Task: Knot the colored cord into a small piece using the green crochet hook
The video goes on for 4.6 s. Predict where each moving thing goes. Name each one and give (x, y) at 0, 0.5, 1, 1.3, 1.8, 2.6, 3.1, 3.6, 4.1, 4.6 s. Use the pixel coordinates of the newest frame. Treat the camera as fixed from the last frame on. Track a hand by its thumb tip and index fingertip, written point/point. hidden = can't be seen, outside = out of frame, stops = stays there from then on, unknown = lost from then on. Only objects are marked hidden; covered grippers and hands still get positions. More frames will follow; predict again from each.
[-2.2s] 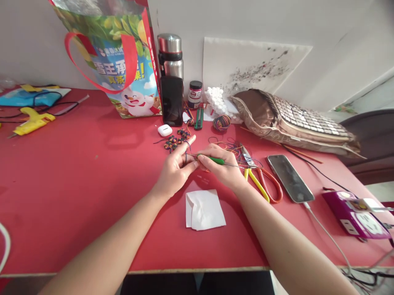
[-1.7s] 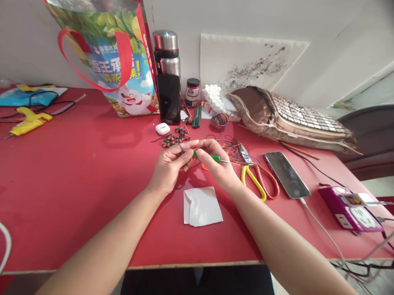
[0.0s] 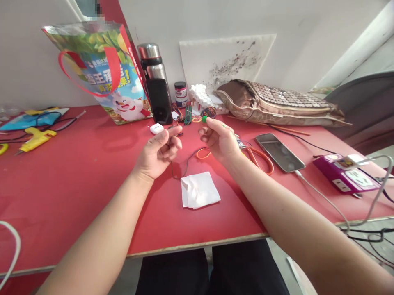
green crochet hook: (208, 120) (215, 116) (209, 118) (203, 126) (197, 136) (196, 133) (193, 135) (195, 135) (192, 140) (194, 138)
multicolored cord: (182, 168) (183, 145) (195, 145) (180, 142) (178, 147) (178, 144) (179, 143) (179, 141) (179, 146) (177, 144)
left hand: (172, 128)/(180, 130) (163, 123)/(179, 130) (198, 146)/(195, 162) (166, 121)/(170, 122) (172, 130)/(174, 131) (176, 128)/(177, 126) (175, 127)/(174, 122) (173, 131)/(174, 126) (177, 132)/(176, 131) (176, 128)/(177, 127)
right hand: (205, 118)/(206, 123) (213, 110)/(209, 115) (206, 116)/(201, 119) (195, 118)/(193, 127) (184, 133)/(183, 139) (184, 128)/(184, 133) (182, 129)/(184, 141) (184, 129)/(184, 142) (182, 138)/(174, 139) (182, 136)/(179, 144)

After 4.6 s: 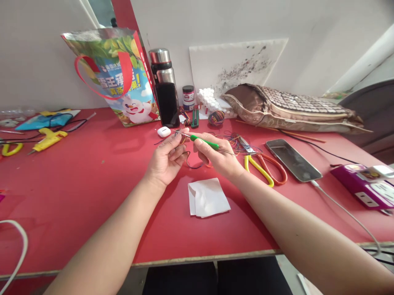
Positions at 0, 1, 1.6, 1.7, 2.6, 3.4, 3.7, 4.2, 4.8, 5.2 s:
green crochet hook: (205, 143) (212, 140) (211, 141) (211, 141) (214, 141) (220, 141) (216, 142) (204, 155) (207, 154) (204, 156)
left hand: (185, 132)/(187, 131) (198, 144)/(189, 128) (191, 136)/(190, 132) (195, 140)/(190, 132) (199, 148)/(196, 134) (191, 147)/(192, 135) (191, 145)/(188, 134) (190, 142)/(184, 133) (195, 146)/(188, 132) (195, 144)/(189, 133)
right hand: (193, 140)/(188, 148) (195, 139)/(192, 135) (195, 141)/(192, 136) (195, 141)/(192, 136) (200, 140)/(200, 143) (202, 142)/(201, 145) (199, 142)/(197, 145) (190, 151)/(183, 149) stops

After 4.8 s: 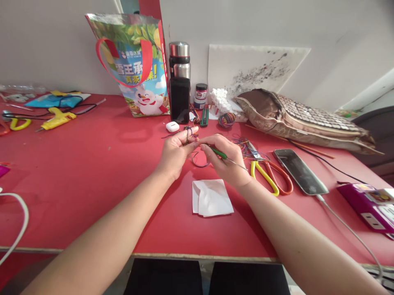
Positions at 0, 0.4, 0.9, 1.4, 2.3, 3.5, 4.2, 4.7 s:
green crochet hook: (218, 152) (214, 155) (214, 153) (225, 148) (229, 142) (229, 142) (228, 140) (233, 140)
left hand: (206, 143)/(200, 128) (206, 141)/(201, 130) (203, 145)/(203, 131) (198, 144)/(201, 131) (200, 142)/(202, 131) (209, 146)/(206, 130) (210, 148)/(206, 129) (205, 145)/(204, 130)
right hand: (202, 146)/(196, 147) (202, 147)/(195, 144) (201, 148)/(202, 150) (206, 142)/(208, 150) (211, 135)/(215, 144) (213, 133)/(220, 144) (214, 128)/(220, 144) (216, 134)/(223, 143)

